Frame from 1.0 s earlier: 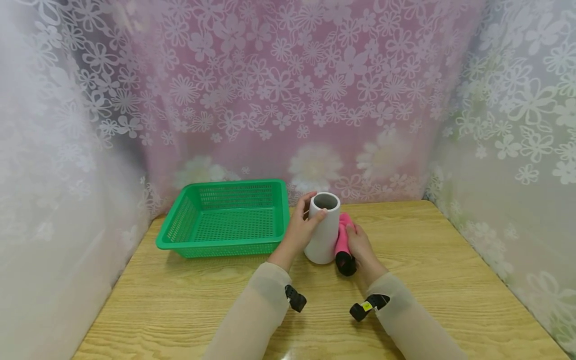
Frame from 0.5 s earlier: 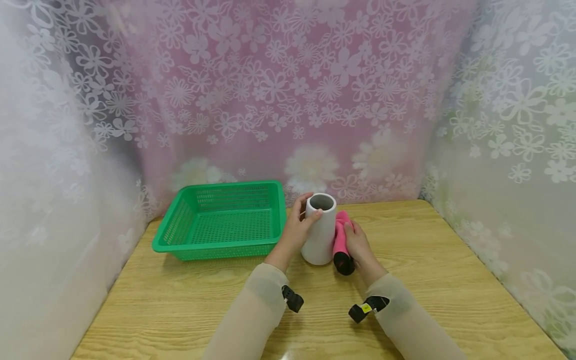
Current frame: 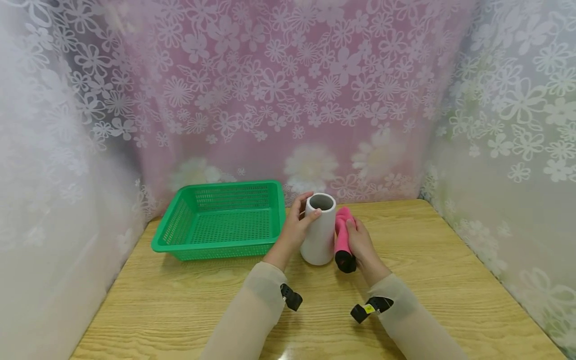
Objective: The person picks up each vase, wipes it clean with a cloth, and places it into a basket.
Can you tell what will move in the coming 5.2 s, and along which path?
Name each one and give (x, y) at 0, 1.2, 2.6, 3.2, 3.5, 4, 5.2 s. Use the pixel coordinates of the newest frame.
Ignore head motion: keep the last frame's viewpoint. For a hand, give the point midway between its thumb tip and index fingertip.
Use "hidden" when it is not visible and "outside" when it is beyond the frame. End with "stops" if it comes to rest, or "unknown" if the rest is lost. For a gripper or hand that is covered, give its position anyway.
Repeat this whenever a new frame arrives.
pink cloth with black trim: (344, 240) (353, 232) (352, 225) (351, 223) (347, 219) (341, 213) (329, 208)
right hand: (355, 216) (368, 206) (368, 196) (366, 194) (362, 191) (355, 190) (341, 191)

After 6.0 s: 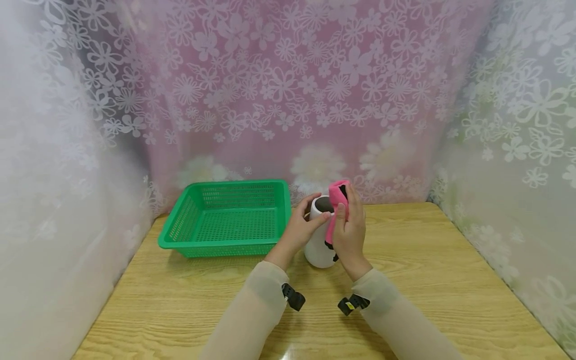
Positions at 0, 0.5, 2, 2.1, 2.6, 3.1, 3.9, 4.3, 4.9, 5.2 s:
pink cloth with black trim: (336, 211) (338, 212) (341, 219) (341, 220) (340, 233) (339, 243) (340, 251) (341, 252) (348, 240) (352, 235)
right hand: (348, 194) (352, 193) (356, 197) (356, 199) (353, 210) (353, 220) (351, 226) (352, 226) (362, 215) (367, 206)

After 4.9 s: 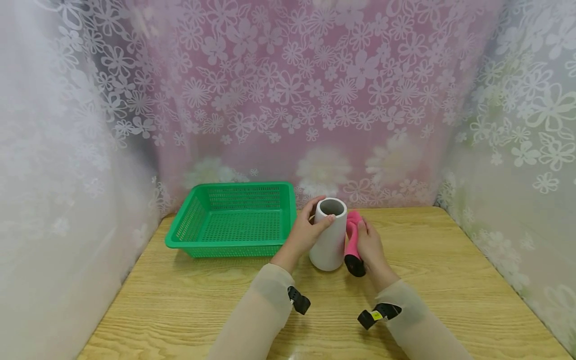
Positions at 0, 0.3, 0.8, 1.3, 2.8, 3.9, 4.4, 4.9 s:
pink cloth with black trim: (353, 243) (357, 238) (353, 225) (347, 218) (340, 214) (347, 226) (344, 234) (344, 240)
right hand: (368, 218) (372, 209) (371, 198) (363, 195) (354, 198) (360, 206) (360, 211) (358, 217)

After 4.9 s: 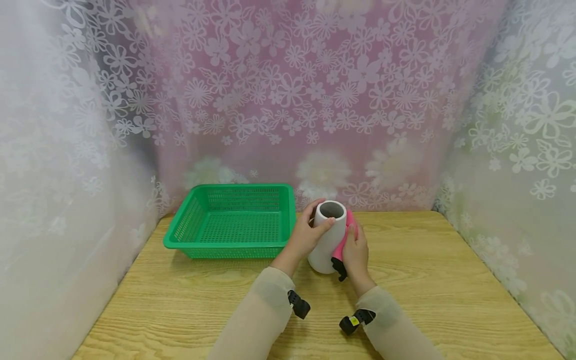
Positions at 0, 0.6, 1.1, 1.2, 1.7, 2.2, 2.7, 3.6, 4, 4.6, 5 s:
pink cloth with black trim: (343, 243) (343, 249) (343, 253) (343, 252) (345, 254) (348, 254) (353, 242) (352, 222) (346, 219) stops
right hand: (358, 220) (357, 224) (356, 229) (356, 229) (355, 229) (357, 228) (364, 216) (368, 195) (361, 198) (357, 202) (360, 203)

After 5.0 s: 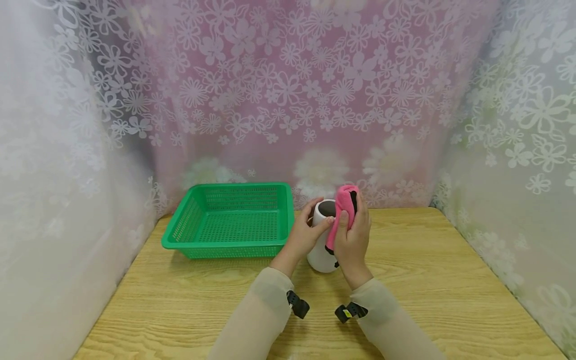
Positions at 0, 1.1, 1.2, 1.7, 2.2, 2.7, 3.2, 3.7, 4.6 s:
pink cloth with black trim: (340, 216) (344, 225) (344, 225) (344, 230) (343, 239) (342, 248) (342, 253) (343, 253) (348, 248)
right hand: (357, 201) (358, 203) (358, 204) (361, 210) (359, 218) (357, 227) (354, 232) (354, 231) (360, 227)

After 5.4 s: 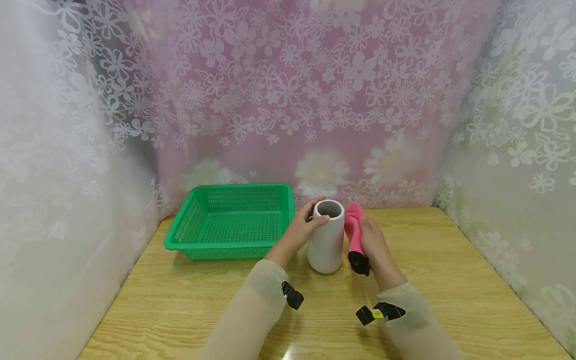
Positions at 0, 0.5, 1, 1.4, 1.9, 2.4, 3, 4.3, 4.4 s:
pink cloth with black trim: (356, 238) (358, 236) (359, 236) (358, 235) (357, 234) (352, 230) (346, 217) (338, 215) (338, 215)
right hand: (366, 215) (370, 212) (372, 211) (371, 210) (370, 209) (367, 204) (363, 195) (352, 199) (353, 200)

